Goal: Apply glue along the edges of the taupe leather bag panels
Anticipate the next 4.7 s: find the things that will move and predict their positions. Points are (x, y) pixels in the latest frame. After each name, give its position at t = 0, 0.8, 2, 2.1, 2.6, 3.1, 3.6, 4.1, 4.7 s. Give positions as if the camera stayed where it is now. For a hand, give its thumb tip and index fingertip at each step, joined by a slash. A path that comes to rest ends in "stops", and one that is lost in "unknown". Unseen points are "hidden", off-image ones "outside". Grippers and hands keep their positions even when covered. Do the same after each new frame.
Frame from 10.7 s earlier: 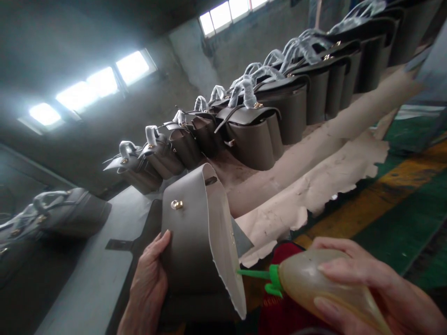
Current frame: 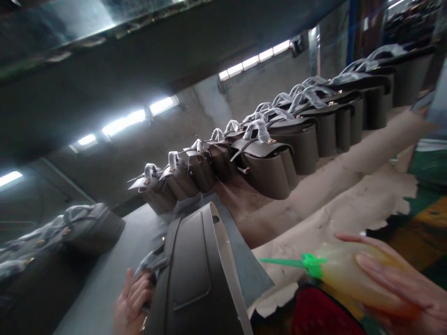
taupe leather handbag with open bottom: (196, 274) (192, 276) (190, 288) (190, 288) (190, 288) (190, 297) (190, 298) (194, 283) (198, 266)
glue squeeze bottle with green nozzle: (356, 274) (279, 239) (296, 280) (294, 275) (298, 281) (313, 316) outside (355, 314) (387, 286)
left hand: (145, 297)/(154, 298) (143, 298)/(146, 299) (145, 298)/(150, 301) (145, 298)/(151, 302) (146, 299)/(150, 304) (147, 298)/(150, 307) (146, 298)/(149, 308) unknown
right hand: (357, 253)/(345, 236) (273, 231)/(274, 218) (294, 272)/(288, 255) (291, 267)/(286, 252) (296, 277)/(290, 257) (319, 316)/(302, 288) (323, 333)/(310, 300) unknown

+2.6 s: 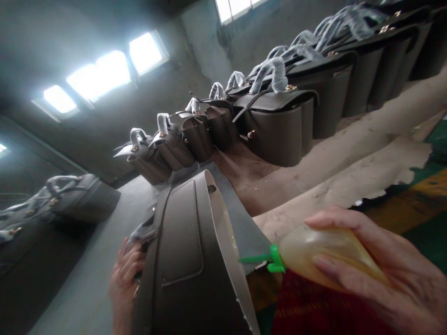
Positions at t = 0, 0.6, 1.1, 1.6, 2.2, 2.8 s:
taupe leather handbag with open bottom: (189, 253) (189, 261) (189, 261) (192, 250) (196, 235) (197, 240)
glue squeeze bottle with green nozzle: (320, 256) (337, 294) (348, 316) (388, 291) (436, 261) (407, 268)
right hand: (317, 251)/(311, 229) (341, 292)/(326, 264) (342, 307)/(329, 274) unknown

